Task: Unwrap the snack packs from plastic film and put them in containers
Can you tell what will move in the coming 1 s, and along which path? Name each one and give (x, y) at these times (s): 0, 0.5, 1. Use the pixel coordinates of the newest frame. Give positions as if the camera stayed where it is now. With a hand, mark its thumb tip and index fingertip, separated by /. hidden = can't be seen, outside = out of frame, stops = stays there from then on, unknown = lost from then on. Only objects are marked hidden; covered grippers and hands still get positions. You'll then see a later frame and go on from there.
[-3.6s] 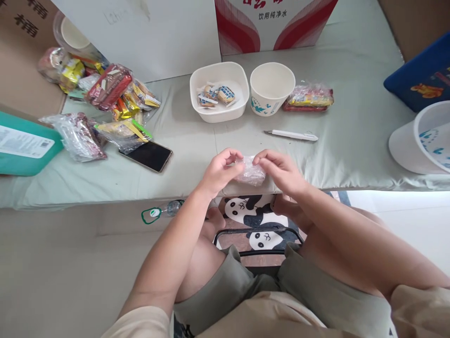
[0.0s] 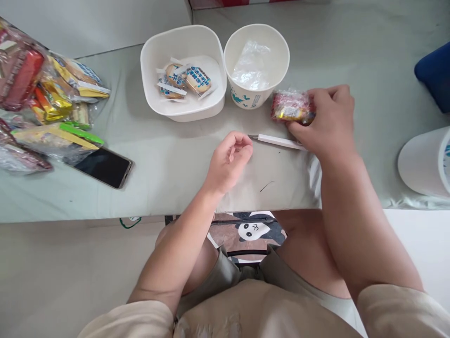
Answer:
film-wrapped red and yellow snack bundle: (298, 107) (256, 130) (237, 127)
white pen-style utility knife: (280, 142) (284, 138) (287, 133)
left hand: (254, 146)/(249, 147) (270, 152)/(260, 129) (237, 130)/(228, 119)
right hand: (292, 125)/(301, 98) (255, 155)/(264, 125) (287, 139)/(288, 135)

